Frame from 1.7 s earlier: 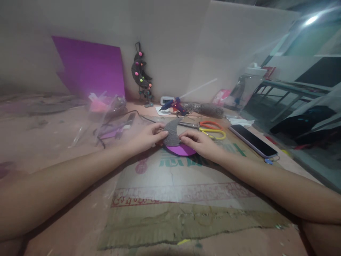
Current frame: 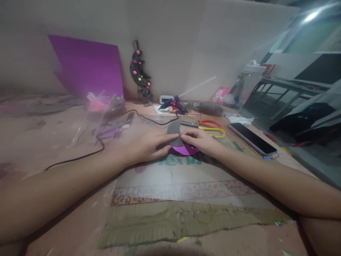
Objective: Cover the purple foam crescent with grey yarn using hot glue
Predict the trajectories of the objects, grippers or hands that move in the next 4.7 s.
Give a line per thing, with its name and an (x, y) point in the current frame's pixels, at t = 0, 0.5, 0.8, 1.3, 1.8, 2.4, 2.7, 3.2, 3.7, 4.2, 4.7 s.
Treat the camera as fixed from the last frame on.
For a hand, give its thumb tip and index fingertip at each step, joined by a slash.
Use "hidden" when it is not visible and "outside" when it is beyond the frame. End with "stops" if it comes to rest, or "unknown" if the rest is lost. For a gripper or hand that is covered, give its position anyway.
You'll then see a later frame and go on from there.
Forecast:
left hand: (168, 147)/(180, 137) (166, 146)/(179, 139) (166, 147)/(178, 136) (171, 139)/(175, 129) (166, 130)/(167, 134) (162, 132)/(166, 128) (159, 134)/(165, 128) (169, 135)/(172, 122) (170, 143)/(175, 130) (172, 144)/(174, 131) (169, 135)/(173, 132)

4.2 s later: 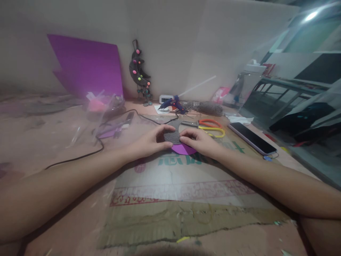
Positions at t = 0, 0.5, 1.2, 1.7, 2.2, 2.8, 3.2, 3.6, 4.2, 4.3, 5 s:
left hand: (172, 144)/(174, 131) (168, 135)/(173, 131) (170, 136)/(171, 137) (169, 133)/(170, 124) (171, 140)/(173, 133) (164, 131)/(167, 127) (168, 130)/(168, 134) (166, 130)/(166, 137) (167, 133)/(167, 137) (167, 133)/(166, 137) (158, 123)/(159, 132)

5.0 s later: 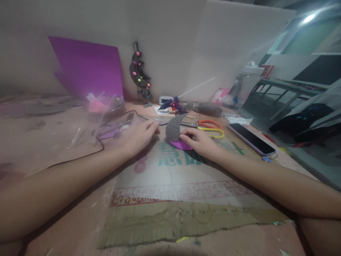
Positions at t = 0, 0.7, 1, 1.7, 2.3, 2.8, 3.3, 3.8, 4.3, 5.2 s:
left hand: (158, 124)/(159, 132) (167, 131)/(166, 126) (171, 143)/(172, 134) (166, 134)/(168, 131) (168, 134)/(171, 133) (162, 128)/(163, 125) (161, 128)/(164, 127) (169, 136)/(171, 128) (169, 135)/(169, 137) (169, 132)/(162, 143)
right hand: (181, 136)/(181, 141) (181, 136)/(182, 140) (181, 134)/(183, 141) (181, 135)/(181, 141) (180, 138)/(179, 141) (180, 137)/(180, 139) (180, 137)/(181, 140) (181, 136)/(180, 138) (179, 145)/(172, 140) (178, 141)/(178, 146)

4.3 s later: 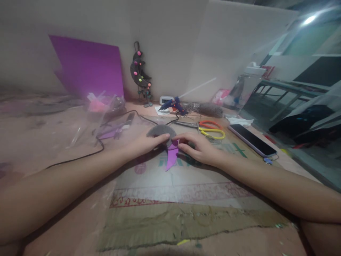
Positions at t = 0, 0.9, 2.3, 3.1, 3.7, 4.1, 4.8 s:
purple foam crescent partly wrapped in grey yarn: (170, 139) (172, 138) (167, 129) stops
blue hot glue gun: (173, 105) (173, 105) (172, 104) (192, 98) (199, 126) (188, 140) (187, 142)
left hand: (170, 136)/(169, 138) (170, 133)/(162, 144) (164, 126)/(160, 138) stops
right hand: (180, 145)/(173, 141) (179, 142)/(179, 147) (181, 109)/(181, 104) (186, 105)/(187, 108) (193, 132)/(194, 133) (185, 145)/(189, 145) (184, 147)/(189, 146)

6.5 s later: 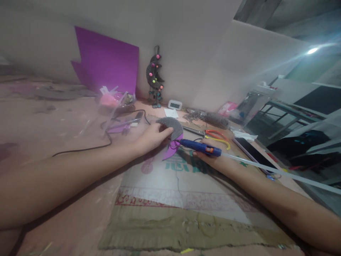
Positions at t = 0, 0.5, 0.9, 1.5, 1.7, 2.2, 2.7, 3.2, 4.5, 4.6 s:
blue hot glue gun: (201, 147) (203, 145) (203, 144) (205, 142) (205, 142) (205, 140) (208, 134) (213, 125) (185, 111) (186, 110)
right hand: (193, 151)/(199, 152) (196, 149)/(202, 150) (197, 147)/(203, 149) (198, 145)/(205, 148) (198, 145)/(205, 148) (199, 143)/(206, 146) (203, 137)/(203, 140) (208, 129)/(208, 125) (194, 117)/(194, 114) (196, 120)/(195, 117)

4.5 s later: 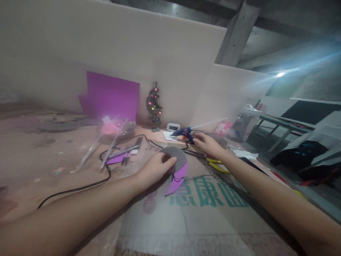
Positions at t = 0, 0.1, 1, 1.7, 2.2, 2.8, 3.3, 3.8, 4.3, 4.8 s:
left hand: (177, 158)/(172, 168) (176, 156)/(172, 167) (176, 157)/(171, 167) (179, 161)/(171, 171) (181, 163)/(174, 171) (184, 173)/(178, 177) (182, 164)/(182, 168) (182, 164)/(179, 172) (183, 170)/(175, 174) (182, 164)/(173, 171)
right hand: (193, 139)/(192, 136) (196, 143)/(194, 140) (191, 164)/(192, 166) (190, 163)/(190, 166) (188, 166)/(189, 173) (190, 166)/(192, 175) (190, 167)/(188, 170) (191, 163)/(191, 167) (191, 164)/(191, 168) (195, 160)/(195, 164)

